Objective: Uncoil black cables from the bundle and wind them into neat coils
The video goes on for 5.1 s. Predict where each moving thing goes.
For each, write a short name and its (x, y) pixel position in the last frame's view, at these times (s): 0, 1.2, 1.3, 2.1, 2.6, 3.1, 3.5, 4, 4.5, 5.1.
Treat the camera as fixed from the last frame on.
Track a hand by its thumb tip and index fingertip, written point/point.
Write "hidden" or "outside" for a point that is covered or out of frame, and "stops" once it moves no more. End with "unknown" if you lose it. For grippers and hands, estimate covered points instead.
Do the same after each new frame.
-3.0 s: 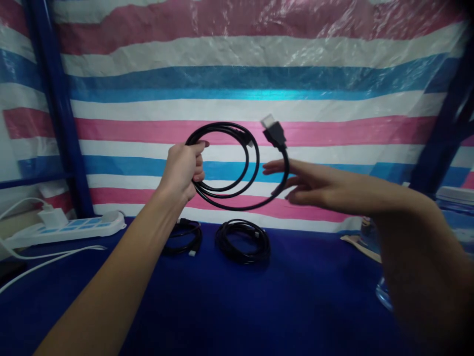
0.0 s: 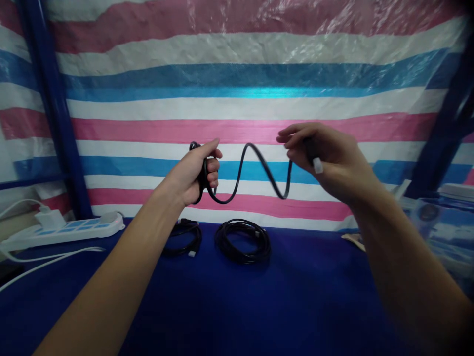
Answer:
black HDMI cable: (241, 173) (277, 184) (279, 178) (282, 183) (266, 184) (293, 207) (211, 151) (249, 162) (253, 186) (282, 183)
left hand: (224, 141)/(222, 156) (297, 211)/(333, 231) (289, 217)/(314, 228) (255, 155)/(250, 181) (235, 156)/(240, 165) (296, 206)/(298, 199) (210, 122)/(212, 132) (233, 107)/(253, 138) (242, 133)/(253, 167) (312, 218)/(299, 231)
right hand: (288, 154)/(287, 151) (265, 170)/(243, 178) (261, 180)/(246, 183) (239, 196)/(243, 208) (231, 214)/(238, 220) unknown

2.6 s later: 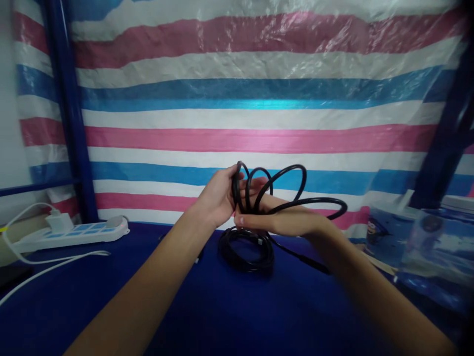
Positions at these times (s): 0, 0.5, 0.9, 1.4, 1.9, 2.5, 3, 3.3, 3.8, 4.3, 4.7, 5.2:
black HDMI cable: (270, 194) (296, 217) (217, 162) (254, 172) (258, 195) (285, 194) (260, 182) (260, 177) (245, 159) (261, 177) (251, 172) (255, 179)
left hand: (240, 166)/(245, 175) (299, 216)/(301, 209) (218, 135)/(220, 145) (241, 124)/(259, 152) (247, 146)/(257, 177) (314, 228)/(302, 240) (256, 168)/(242, 171) (253, 158)/(245, 182) (207, 130)/(215, 172) (231, 136)/(223, 173) (222, 139)/(228, 169) (226, 148)/(231, 156)

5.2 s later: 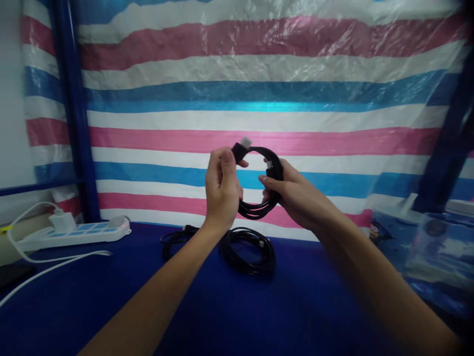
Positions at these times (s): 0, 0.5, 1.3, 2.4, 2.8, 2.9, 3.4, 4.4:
black HDMI cable: (257, 181) (255, 178) (191, 223) (186, 240) stops
black HDMI cable: (248, 250) (248, 250) (248, 250) (248, 250) (302, 256) (320, 262) (299, 268) (274, 299)
left hand: (228, 149)/(233, 158) (244, 160)/(232, 157) (179, 223)/(183, 216) (219, 267)/(228, 264) (219, 286)/(232, 267) (217, 289)/(231, 281) (212, 294)/(223, 289) (207, 290)/(210, 293)
right hand: (258, 177)/(259, 166) (261, 173)/(264, 159) (197, 216)/(200, 213) (262, 286)/(256, 287) (310, 260)/(300, 268) (337, 266)/(324, 274) (333, 310)/(321, 308) (287, 354)/outside

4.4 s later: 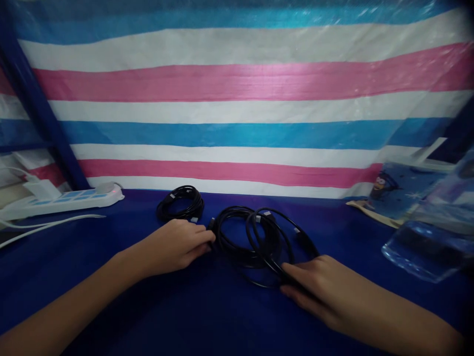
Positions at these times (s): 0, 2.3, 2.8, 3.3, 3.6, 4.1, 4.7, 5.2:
black HDMI cable: (276, 247) (267, 269) (265, 277) (262, 278) (247, 249) (260, 261) (284, 293) (296, 309)
left hand: (206, 244)/(210, 246) (214, 271)/(221, 245) (225, 219)/(227, 221) (249, 290)/(242, 244) (202, 236)/(204, 234) (240, 241)/(226, 283) (273, 322)/(274, 343) (264, 298)/(220, 322)

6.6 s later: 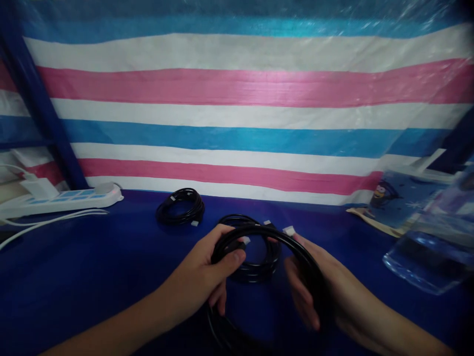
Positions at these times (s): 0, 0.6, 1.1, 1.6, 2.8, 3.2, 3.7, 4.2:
black HDMI cable: (181, 203) (181, 203) (181, 203) (181, 203) (246, 203) stops
black HDMI cable: (180, 213) (180, 213) (180, 213) (180, 213) (246, 213) stops
black HDMI cable: (267, 285) (267, 286) (260, 282) (179, 193) (246, 197) stops
black HDMI cable: (247, 249) (247, 249) (247, 249) (247, 249) (247, 249) (259, 281) (240, 234) (233, 210)
left hand: (246, 249)/(245, 245) (246, 260)/(243, 249) (231, 265)/(232, 242) unknown
right hand: (288, 235)/(276, 261) (293, 287)/(274, 252) (274, 262)/(267, 237) (190, 188)/(194, 189) (259, 186)/(263, 200) (262, 222)/(255, 224) (349, 203)/(352, 227) (360, 195)/(361, 198)

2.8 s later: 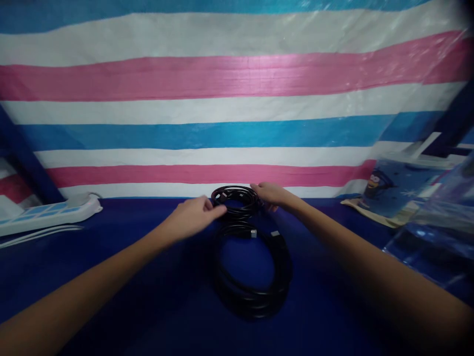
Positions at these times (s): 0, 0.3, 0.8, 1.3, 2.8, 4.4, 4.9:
black HDMI cable: (250, 269) (248, 296) (225, 244) (217, 217) (218, 254) (299, 249) (213, 268)
left hand: (226, 207)/(215, 211) (220, 256)/(227, 253) (128, 202)/(139, 199) (87, 185)/(106, 198) unknown
right hand: (249, 183)/(255, 198) (249, 229)/(243, 229) (345, 203)/(349, 230) (357, 191)/(357, 194) (305, 238)/(290, 240) unknown

